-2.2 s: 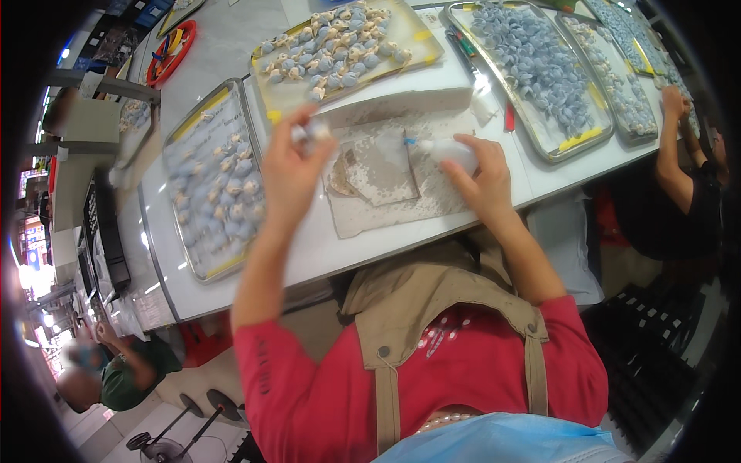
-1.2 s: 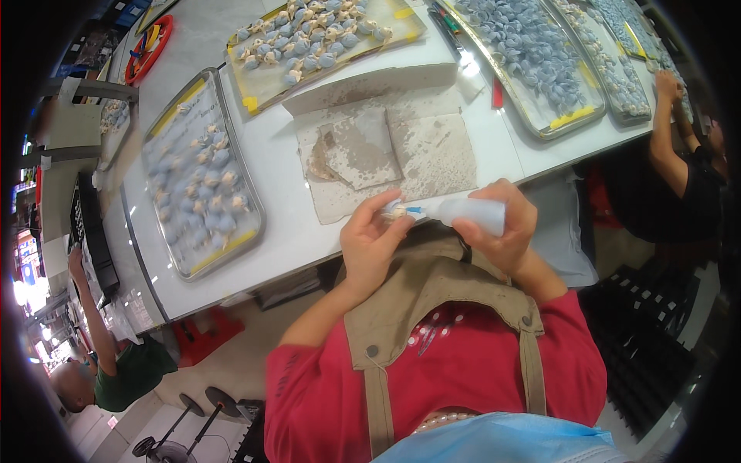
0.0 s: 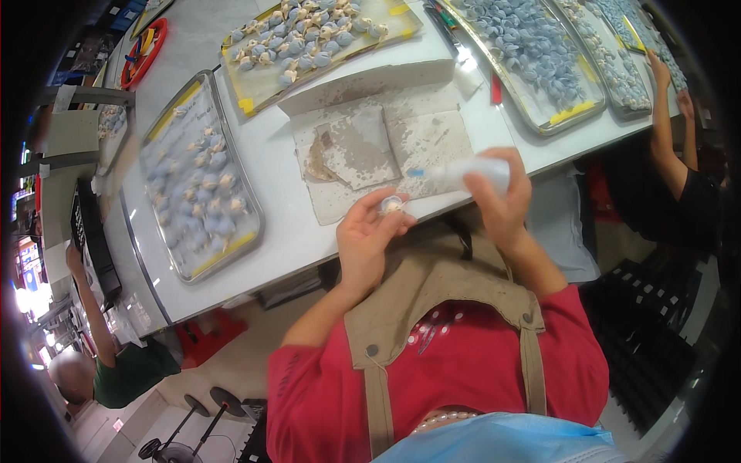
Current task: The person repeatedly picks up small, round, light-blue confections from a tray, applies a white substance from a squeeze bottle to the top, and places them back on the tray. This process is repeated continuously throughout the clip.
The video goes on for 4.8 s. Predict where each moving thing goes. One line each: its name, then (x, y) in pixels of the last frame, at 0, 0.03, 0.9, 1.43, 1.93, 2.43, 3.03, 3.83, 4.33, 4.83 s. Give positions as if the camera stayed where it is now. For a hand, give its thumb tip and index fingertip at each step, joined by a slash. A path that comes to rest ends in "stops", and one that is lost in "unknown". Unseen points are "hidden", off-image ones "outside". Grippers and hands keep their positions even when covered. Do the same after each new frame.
white squeeze bottle with blue nozzle: (472, 175) (467, 165) (431, 120) stops
small blue and cream figurine: (391, 207) (391, 206) (410, 211) (413, 209) (419, 208) (413, 206) (413, 213) (434, 226) (428, 232) hidden
small light-blue shell piece: hidden hidden hidden (537, 83) (435, 207) (416, 204) (414, 212) (434, 227) (428, 234) hidden
left hand: (397, 214)/(391, 189) (396, 213)/(390, 189) (400, 206)/(411, 197) (412, 215)/(415, 194) (426, 223)/(427, 190) (417, 218)/(414, 185) (415, 222)/(418, 198) (431, 237)/(436, 213) (425, 245)/(431, 222) (230, 145)/(219, 143)
right hand: (467, 173)/(482, 159) (464, 165)/(477, 153) (530, 76)/(537, 67) (526, 79)/(536, 73) (452, 216)/(432, 191) (436, 217)/(435, 200) (434, 216)/(433, 209) (437, 240)/(419, 208) (432, 246)/(414, 214) (464, 127)/(465, 116)

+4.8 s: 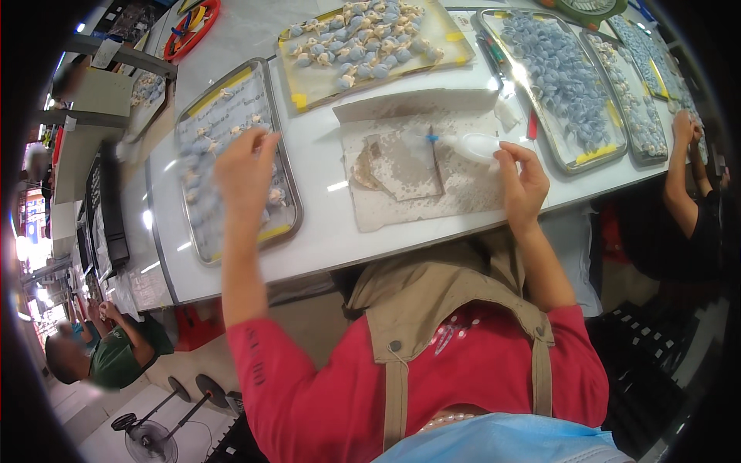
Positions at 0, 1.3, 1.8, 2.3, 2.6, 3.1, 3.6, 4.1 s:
white squeeze bottle with blue nozzle: (474, 147) (509, 232) (497, 240) (505, 231) (504, 223) (478, 160) (476, 150) (476, 150)
small blue and cream figurine: hidden (432, 225) (428, 231) (434, 227) (431, 225) (443, 224) (466, 206) (458, 212)
left hand: (277, 138)/(266, 133) (438, 236)/(434, 208) (440, 240)/(435, 210) (438, 236)/(434, 210) (433, 233)/(431, 209) (437, 230)/(444, 209) (467, 213)/(468, 191) (452, 216)/(458, 194)
right hand: (500, 156)/(501, 146) (499, 236)/(517, 217) (480, 246)/(505, 225) (490, 233)/(511, 218) (496, 222)/(509, 209) (509, 145)/(511, 141) (546, 103)/(554, 99) (468, 228)/(479, 209)

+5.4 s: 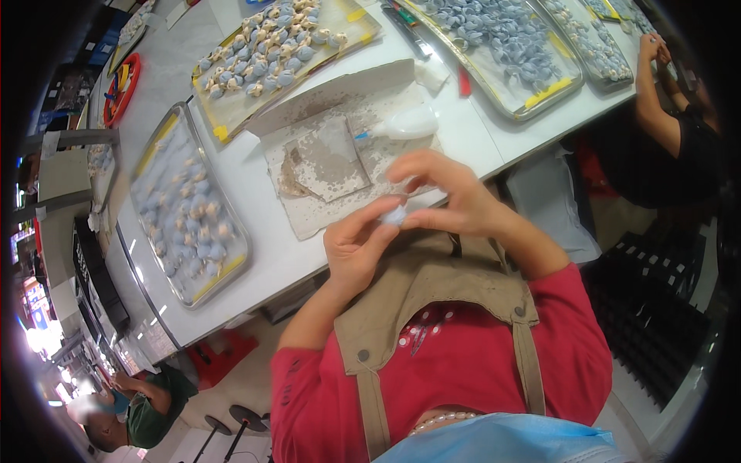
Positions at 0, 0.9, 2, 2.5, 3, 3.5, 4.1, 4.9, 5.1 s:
white squeeze bottle with blue nozzle: (406, 125) (406, 125) (407, 123) (433, 134) (455, 201) (442, 211) (446, 203) (396, 120) (398, 112)
small blue and cream figurine: (394, 216) (323, 218) hidden hidden hidden hidden hidden hidden hidden
small light-blue shell piece: (395, 215) (324, 216) hidden hidden hidden hidden hidden hidden hidden
small blue and cream figurine: hidden hidden (260, 154) (370, 199) (375, 209) (375, 213) (377, 213) (368, 231) (376, 225)
left hand: (393, 225)/(393, 199) (319, 222)/(311, 198) (262, 163)/(257, 136) (373, 207)/(369, 177) (386, 220)/(376, 193) (388, 225)/(376, 196) (383, 221)/(376, 196) (346, 233)/(372, 211) (357, 229)/(380, 208)
right hand: (411, 218)/(397, 184) (393, 204)/(378, 181) (425, 122)/(429, 98) (431, 147)/(440, 130) (447, 207)/(465, 181) (426, 221)/(450, 194) (433, 210)/(452, 186) (417, 112)/(423, 103) (472, 68)/(474, 59)

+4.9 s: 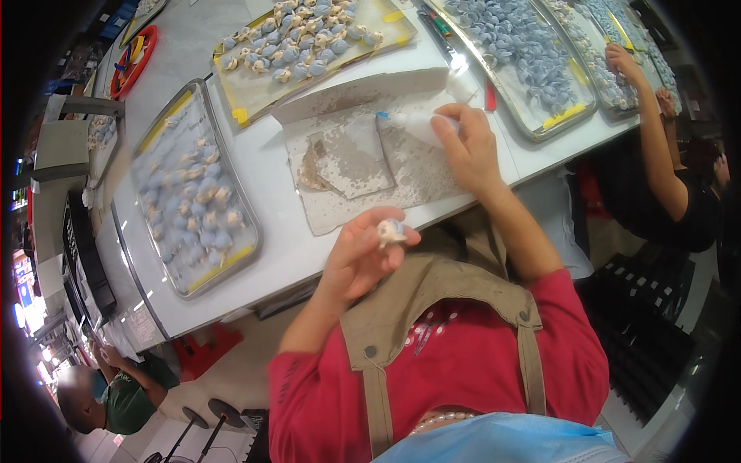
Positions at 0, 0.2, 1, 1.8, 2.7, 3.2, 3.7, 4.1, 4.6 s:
small blue and cream figurine: (391, 231) (399, 227) (419, 204) (411, 215) (411, 217) (411, 211) (410, 216) (417, 227) (427, 237)
small light-blue shell piece: hidden hidden (455, 171) (414, 212) (412, 215) (412, 209) (411, 215) (418, 225) (426, 238)
left hand: (371, 231)/(396, 212) (383, 229)/(402, 210) (414, 212)/(415, 187) (411, 220)/(408, 190) (412, 226)/(411, 198) (416, 221)/(408, 190) (414, 229)/(413, 199) (416, 239)/(415, 200) (424, 249)/(430, 225)
right hand: (445, 120)/(451, 112) (500, 85)/(501, 77) (461, 179)/(460, 159) (432, 221)/(431, 206) (434, 225)/(434, 216) (433, 224)/(436, 215) (433, 226)/(432, 213) (430, 234)/(413, 186) (432, 249)/(419, 221)

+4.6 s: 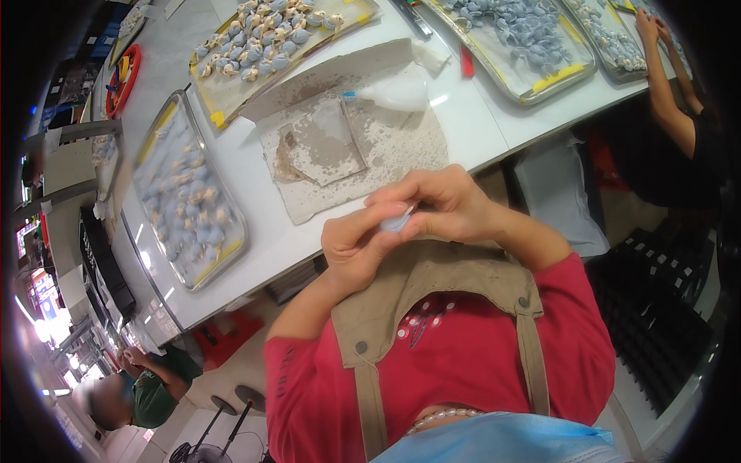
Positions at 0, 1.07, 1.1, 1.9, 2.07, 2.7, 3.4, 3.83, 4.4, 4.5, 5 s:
white squeeze bottle with blue nozzle: (396, 95) (396, 95) (396, 95) (397, 98) (404, 106) (452, 193) (450, 190) (445, 186) (399, 117) stops
small blue and cream figurine: hidden hidden hidden (260, 130) (358, 193) (379, 200) (376, 197) (374, 199) (364, 229) (369, 222) (393, 201)
left hand: (395, 233)/(400, 208) (183, 138)/(175, 136) (191, 123)/(184, 120) (271, 133)/(262, 114) (363, 202)/(361, 177) (389, 211)/(378, 181) (381, 207)/(372, 181) (377, 207)/(370, 181) (346, 241)/(366, 206) (353, 236)/(370, 202) (393, 211)/(392, 180)
right hand: (400, 234)/(386, 204) (424, 132)/(416, 120) (425, 132)/(418, 120) (406, 114)/(413, 86) (412, 120)/(422, 99) (445, 203)/(464, 174) (440, 197)/(462, 174) (438, 192)/(458, 169) (426, 96)/(434, 89) (465, 72)/(472, 66) (503, 37)/(511, 27)

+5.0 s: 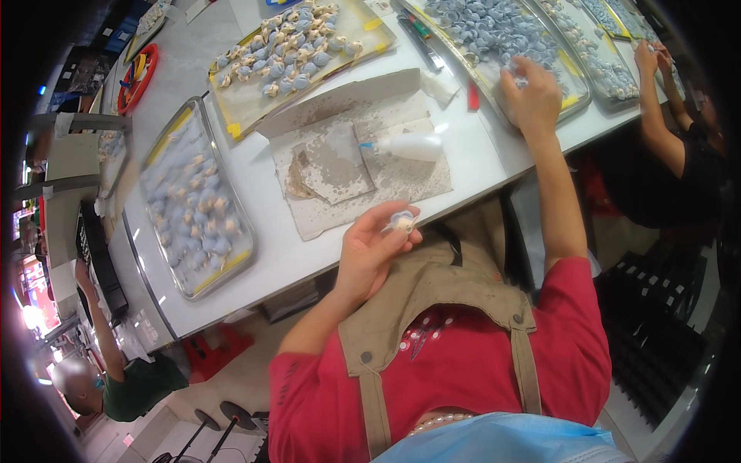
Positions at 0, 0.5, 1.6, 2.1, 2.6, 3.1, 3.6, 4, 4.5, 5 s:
small blue and cream figurine: (402, 222) (399, 205) (397, 219) (393, 228) (403, 237) (402, 237) (404, 237) (403, 234) (401, 227) (399, 226)
small light-blue shell piece: (518, 79) (419, 202) (399, 216) (395, 226) (403, 238) (402, 235) (405, 235) (404, 232) (401, 225) (400, 225)
left hand: (402, 232)/(402, 203) (389, 211)/(391, 186) (397, 226)/(399, 202) (396, 235)/(399, 211) (404, 249)/(408, 222) (401, 250)/(387, 199) (404, 254)/(371, 200) (408, 246)/(374, 200) (397, 243)/(384, 199) (398, 243)/(395, 206)
right hand: (507, 73)/(515, 63) (423, 209)/(425, 185) (413, 225)/(417, 213) (415, 230)/(414, 217) (410, 252)/(390, 216) (411, 249)/(393, 221) (411, 250)/(394, 224) (407, 245)/(393, 220) (408, 239)/(397, 206) (412, 231)/(413, 211)

